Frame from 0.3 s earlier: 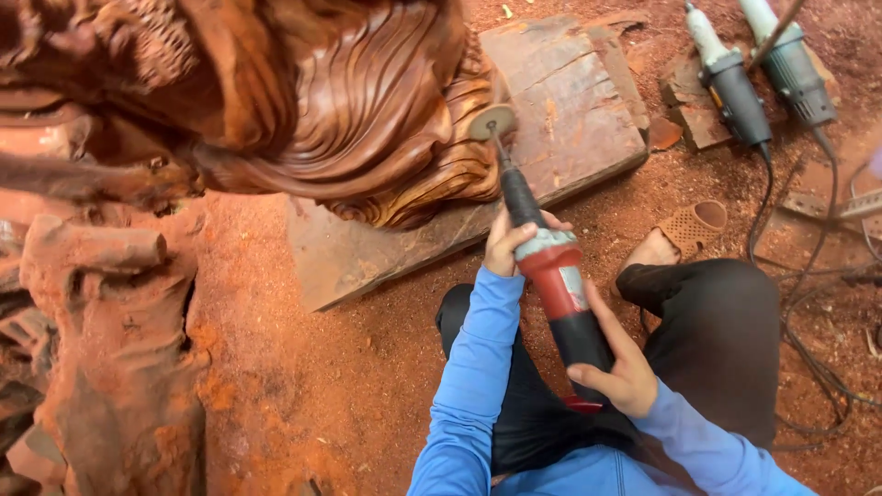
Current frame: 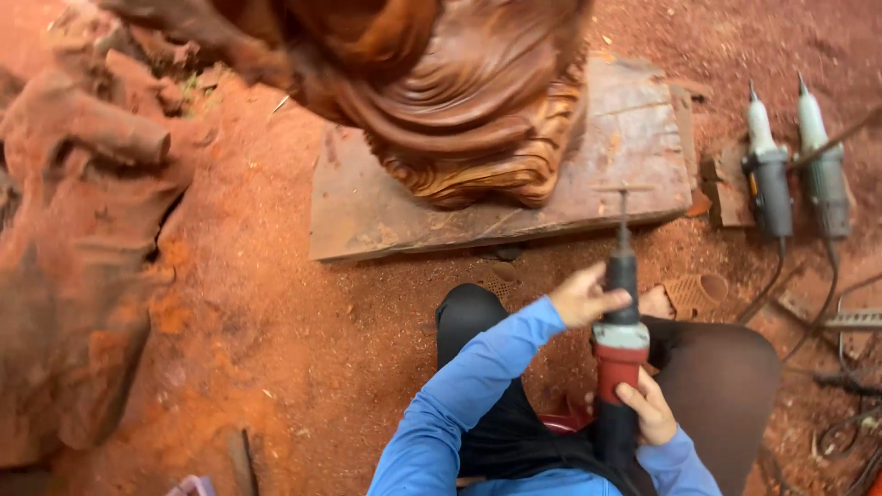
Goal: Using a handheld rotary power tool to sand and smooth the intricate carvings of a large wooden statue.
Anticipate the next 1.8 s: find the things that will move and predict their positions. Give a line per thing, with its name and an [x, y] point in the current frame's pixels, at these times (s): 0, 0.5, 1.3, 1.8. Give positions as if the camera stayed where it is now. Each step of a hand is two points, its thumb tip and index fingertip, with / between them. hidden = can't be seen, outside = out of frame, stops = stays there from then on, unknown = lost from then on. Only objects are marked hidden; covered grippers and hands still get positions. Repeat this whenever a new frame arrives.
red and black rotary grinder with sanding disc: [620, 347] [585, 354] [541, 364] [547, 366]
left hand: [626, 298]/[627, 273] [597, 325]/[566, 303] [524, 325]/[550, 324] [538, 326]/[547, 323]
right hand: [618, 383]/[609, 365] [570, 383]/[583, 338] [554, 328]/[534, 319] [565, 336]/[546, 334]

